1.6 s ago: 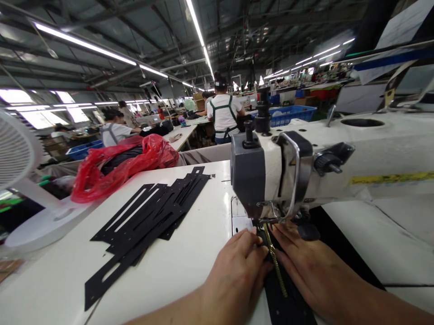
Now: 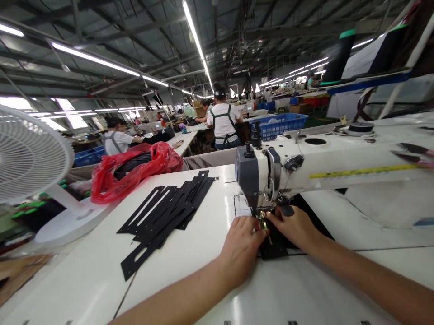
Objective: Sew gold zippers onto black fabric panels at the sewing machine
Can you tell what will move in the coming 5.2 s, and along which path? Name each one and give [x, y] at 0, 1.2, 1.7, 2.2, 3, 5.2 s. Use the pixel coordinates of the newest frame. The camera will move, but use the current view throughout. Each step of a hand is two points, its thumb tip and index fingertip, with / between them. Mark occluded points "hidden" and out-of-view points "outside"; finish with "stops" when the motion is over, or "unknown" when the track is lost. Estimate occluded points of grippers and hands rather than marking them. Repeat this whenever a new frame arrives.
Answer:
black fabric panel with gold zipper: [288, 230] [293, 222] [287, 219] [287, 216] [289, 212] [310, 230]
left hand: [260, 239]/[268, 233] [261, 233]/[262, 237] [260, 239]/[263, 232] [258, 232]/[260, 228] [258, 227]/[259, 226] [277, 278]/[287, 286]

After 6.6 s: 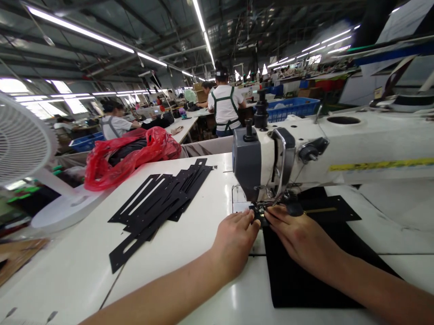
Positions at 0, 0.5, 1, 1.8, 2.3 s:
black fabric panel with gold zipper: [315, 253] [315, 252] [313, 249] [310, 241] [315, 242]
left hand: [258, 228]/[261, 224] [260, 228]/[262, 226] [259, 223]/[260, 223] [256, 217]/[257, 220] [257, 218]/[261, 220]

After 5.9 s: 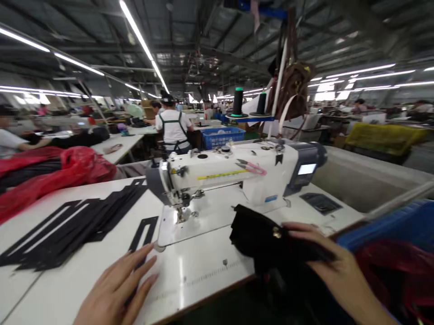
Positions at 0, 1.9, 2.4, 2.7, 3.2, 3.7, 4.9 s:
black fabric panel with gold zipper: hidden [215, 256] [217, 258] [216, 246] [216, 248] [212, 246] [198, 248]
black slotted strip: [143, 235] [143, 235] [143, 235] [143, 235] [143, 235] [143, 235] [138, 257]

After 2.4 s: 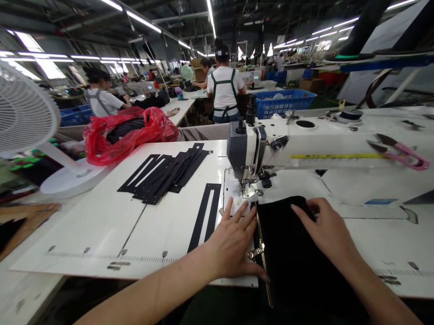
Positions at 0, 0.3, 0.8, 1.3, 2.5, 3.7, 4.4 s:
black fabric panel with gold zipper: [298, 257] [298, 244] [295, 245] [291, 241] [271, 236] [285, 240] [281, 248]
black slotted strip: [205, 217] [205, 217] [205, 217] [205, 217] [215, 226] [256, 235] [258, 240]
left hand: [274, 280]/[263, 216] [273, 269]/[260, 209] [274, 270]/[260, 206] [276, 266]/[260, 205] [202, 217]/[215, 207] [240, 224]/[249, 216] [238, 224]/[246, 215]
right hand: [295, 204]/[305, 204] [295, 191]/[298, 190] [297, 197]/[305, 194] [309, 221]/[303, 205] [251, 223]/[245, 203] [259, 228]/[248, 206] [258, 229]/[250, 207]

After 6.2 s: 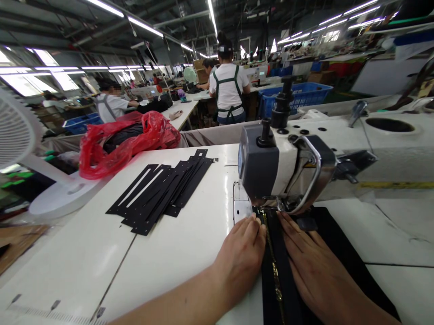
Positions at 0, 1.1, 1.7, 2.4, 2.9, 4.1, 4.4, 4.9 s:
black fabric panel with gold zipper: [319, 266] [320, 274] [324, 262] [317, 245] [316, 232] [317, 233] stops
black slotted strip: [277, 275] [278, 277] [281, 267] [275, 244] [274, 229] stops
left hand: [263, 238]/[270, 227] [262, 236]/[272, 227] [263, 239]/[268, 235] [265, 233]/[269, 233] [260, 231]/[267, 225] [266, 238]/[270, 235] [259, 253]/[267, 241] [262, 252]/[267, 246]
right hand: [289, 251]/[271, 222] [286, 250]/[269, 222] [291, 249]/[272, 223] [288, 248]/[269, 224] [282, 236]/[268, 218] [277, 207]/[279, 217] [285, 231]/[276, 227] [299, 259]/[275, 246]

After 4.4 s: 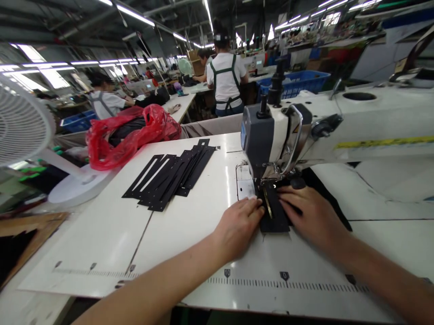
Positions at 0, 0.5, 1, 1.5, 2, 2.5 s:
black fabric panel with gold zipper: [309, 197] [311, 197] [309, 188] [310, 184] stops
black slotted strip: [271, 200] [271, 198] [270, 193] [269, 190] stops
left hand: [261, 216]/[267, 208] [263, 215]/[268, 212] [264, 201]/[265, 203] [263, 199]/[265, 199] [260, 197]/[264, 197] [260, 196]/[262, 197]
right hand: [282, 199]/[275, 198] [294, 217]/[274, 211] [290, 204]/[275, 204] [286, 196]/[274, 197] [283, 192]/[276, 195] [282, 189]/[277, 194]

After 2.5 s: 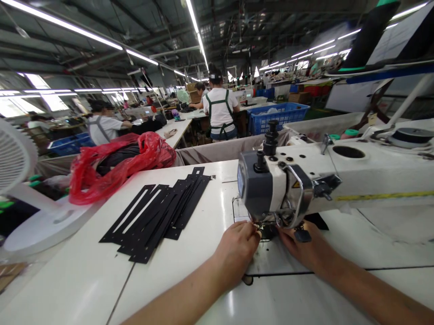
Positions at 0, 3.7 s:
black fabric panel with gold zipper: [309, 221] [325, 286]
black slotted strip: [267, 229] [306, 237]
left hand: [259, 240]/[262, 240] [266, 264]/[271, 256]
right hand: [282, 229]/[278, 233] [313, 215]/[317, 215]

